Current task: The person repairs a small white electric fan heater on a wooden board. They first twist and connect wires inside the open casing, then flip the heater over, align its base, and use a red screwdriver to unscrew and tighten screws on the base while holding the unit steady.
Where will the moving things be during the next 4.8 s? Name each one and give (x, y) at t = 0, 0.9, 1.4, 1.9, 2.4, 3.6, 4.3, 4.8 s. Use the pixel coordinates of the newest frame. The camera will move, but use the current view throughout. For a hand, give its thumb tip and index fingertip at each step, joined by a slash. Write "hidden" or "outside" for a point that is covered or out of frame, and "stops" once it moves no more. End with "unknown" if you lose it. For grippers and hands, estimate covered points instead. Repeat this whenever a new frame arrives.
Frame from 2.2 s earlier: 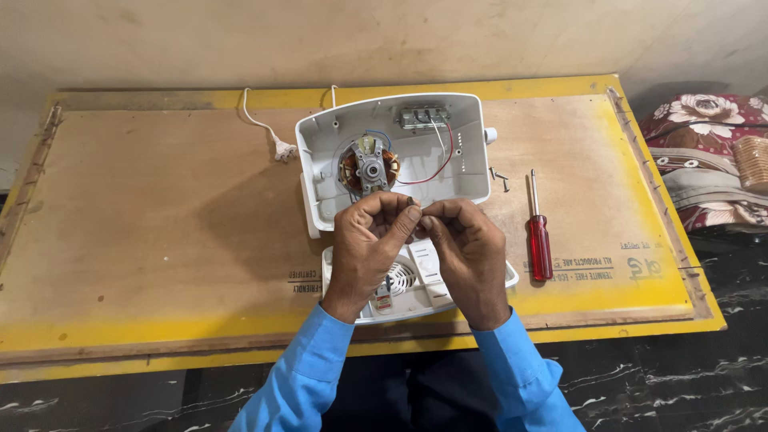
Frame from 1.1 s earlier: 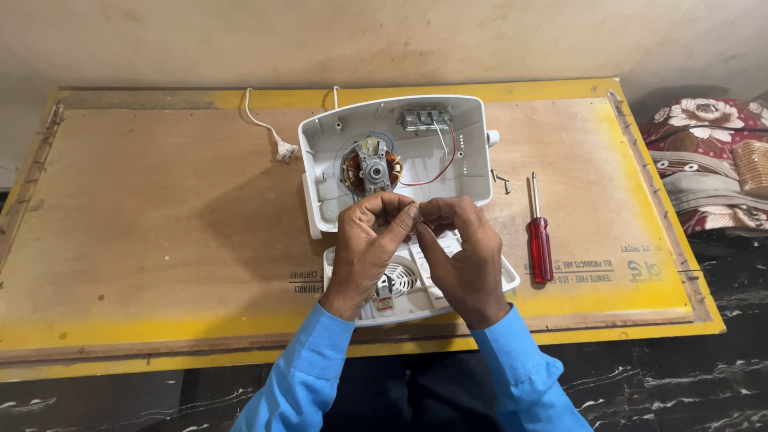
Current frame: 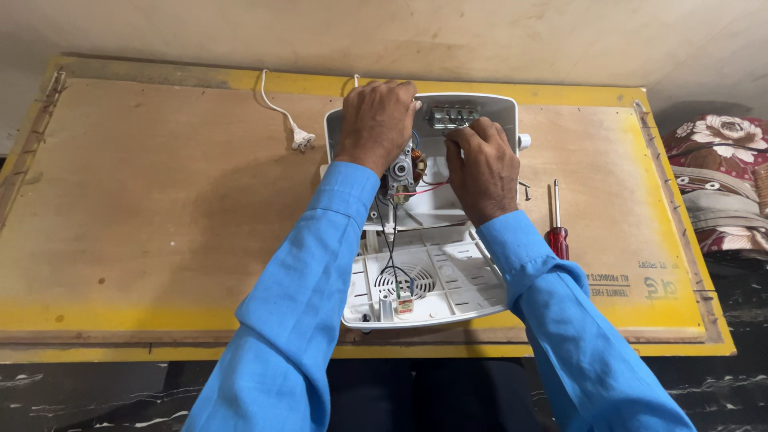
pink wire with connector: (432, 188) (432, 189) (431, 189) (428, 187) (455, 169) stops
right hand: (450, 143)/(451, 140) (448, 145)/(450, 140) (447, 143)/(445, 143) (445, 146)/(442, 142) (504, 136)/(500, 131) (494, 139)/(487, 131) (471, 131)/(475, 124) (467, 126)/(476, 127)

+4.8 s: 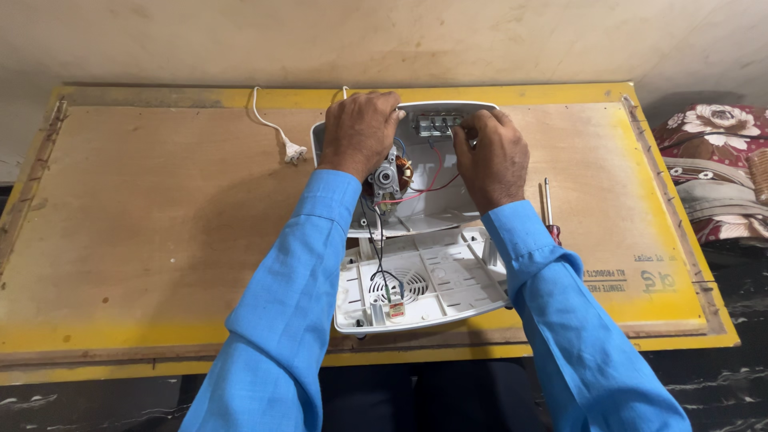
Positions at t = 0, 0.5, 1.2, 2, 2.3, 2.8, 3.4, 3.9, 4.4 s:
dark red wire with green connector: (450, 181) (452, 184) (452, 192) (445, 210) stops
left hand: (403, 114)/(389, 114) (403, 113)/(391, 114) (425, 140)/(425, 126) (443, 200)/(443, 198) (440, 201)/(438, 203) (441, 207)/(440, 209) stops
right hand: (456, 130)/(465, 130) (461, 134)/(472, 142) (471, 185)/(476, 181) (451, 226)/(454, 216) (452, 224)/(454, 215) (452, 219)/(460, 213) stops

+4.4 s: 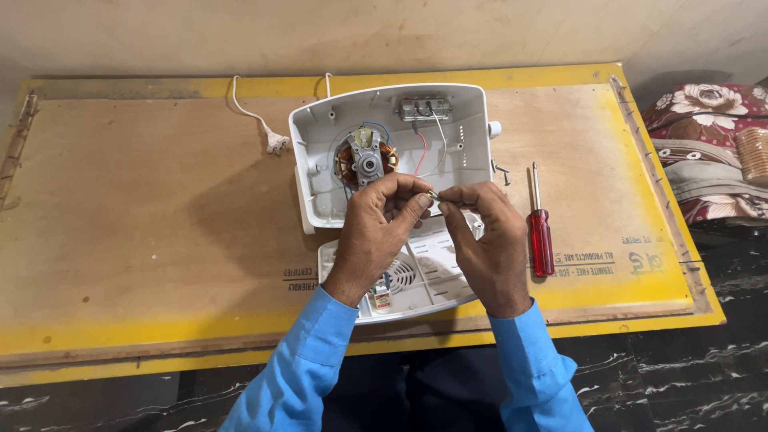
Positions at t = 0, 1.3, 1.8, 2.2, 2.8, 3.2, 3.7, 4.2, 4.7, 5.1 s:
white appliance casing with motor: (391, 155) (400, 160) (401, 162) (404, 161) stops
dark red wire with green connector: (432, 192) (450, 173) stops
left hand: (429, 200)/(431, 194) (407, 97)/(394, 101) (407, 98)/(394, 104) (409, 97)/(397, 102) stops
right hand: (441, 208)/(446, 198) (468, 123)/(468, 115) (460, 123)/(460, 117) (461, 122)/(461, 115) (458, 122)/(459, 116) (455, 120)/(460, 114) (456, 116)/(459, 112) stops

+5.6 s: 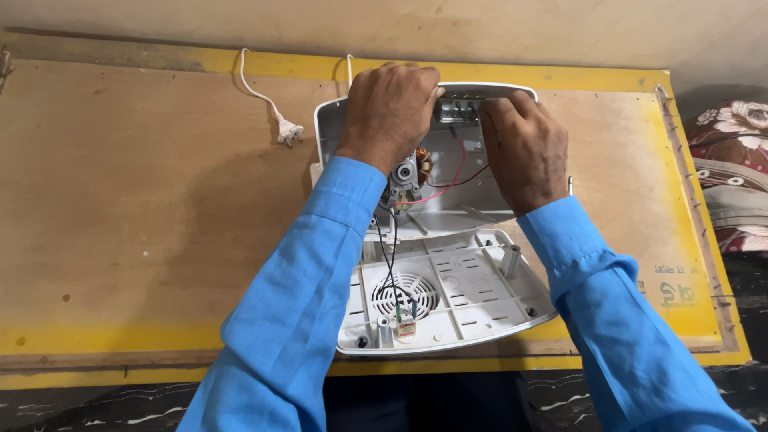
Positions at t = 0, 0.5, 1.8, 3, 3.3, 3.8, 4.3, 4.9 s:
left hand: (440, 89)/(424, 95) (441, 89)/(425, 95) (440, 95)/(422, 101) (432, 95)/(416, 98) (433, 96)/(417, 98) (437, 94)/(418, 98) (431, 108)/(426, 63) (397, 338)/(369, 303)
right hand: (483, 113)/(486, 113) (488, 118)/(497, 120) (488, 122)/(501, 128) (513, 166)/(530, 134) (513, 164)/(530, 134) (515, 163)/(531, 136) (517, 160)/(532, 136) (492, 192)/(488, 182)

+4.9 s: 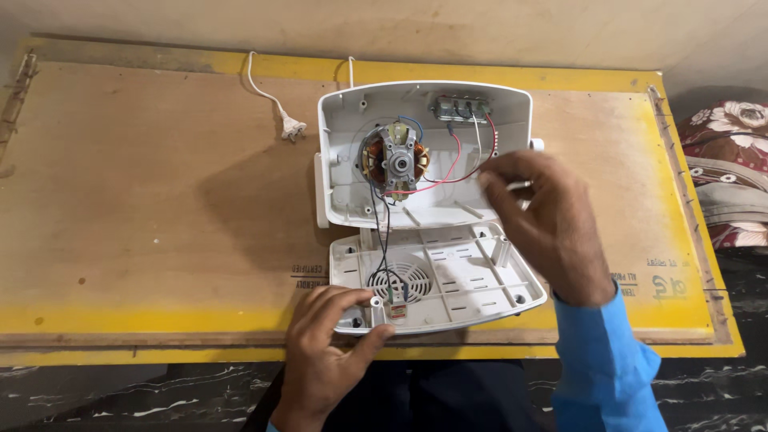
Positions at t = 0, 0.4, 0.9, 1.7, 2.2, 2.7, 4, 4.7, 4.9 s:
left hand: (393, 326)/(367, 293) (411, 340)/(375, 293) (412, 342)/(373, 296) (413, 347)/(381, 310) (417, 349)/(384, 310) (379, 306)/(369, 281) (390, 350)/(386, 311) (396, 329)/(378, 286) (397, 327)/(382, 282)
right hand: (485, 185)/(482, 176) (397, 285)/(397, 267) (391, 298)/(395, 293) (388, 290)/(391, 295) (399, 283)/(392, 261) (406, 275)/(388, 274) (400, 281)/(389, 279) (411, 285)/(399, 277) (417, 278)/(402, 272)

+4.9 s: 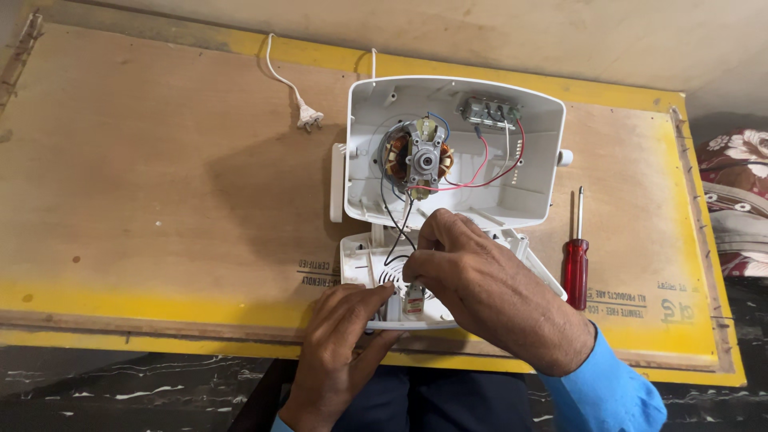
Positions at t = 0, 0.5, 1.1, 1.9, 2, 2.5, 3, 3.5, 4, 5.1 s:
left hand: (401, 331)/(390, 284) (403, 332)/(392, 281) (400, 331)/(390, 283) (400, 328)/(389, 281) (398, 328)/(387, 280) (396, 328)/(385, 285) (392, 319)/(379, 270) (377, 301)/(368, 251) (377, 304)/(366, 275) (378, 309)/(366, 282)
right hand: (427, 284)/(413, 277) (424, 287)/(409, 278) (419, 286)/(408, 286) (410, 278)/(409, 277) (414, 273)/(410, 276) (404, 283)/(407, 285) (413, 273)/(402, 251) (445, 307)/(452, 268) (409, 304)/(421, 280) (418, 308)/(424, 291)

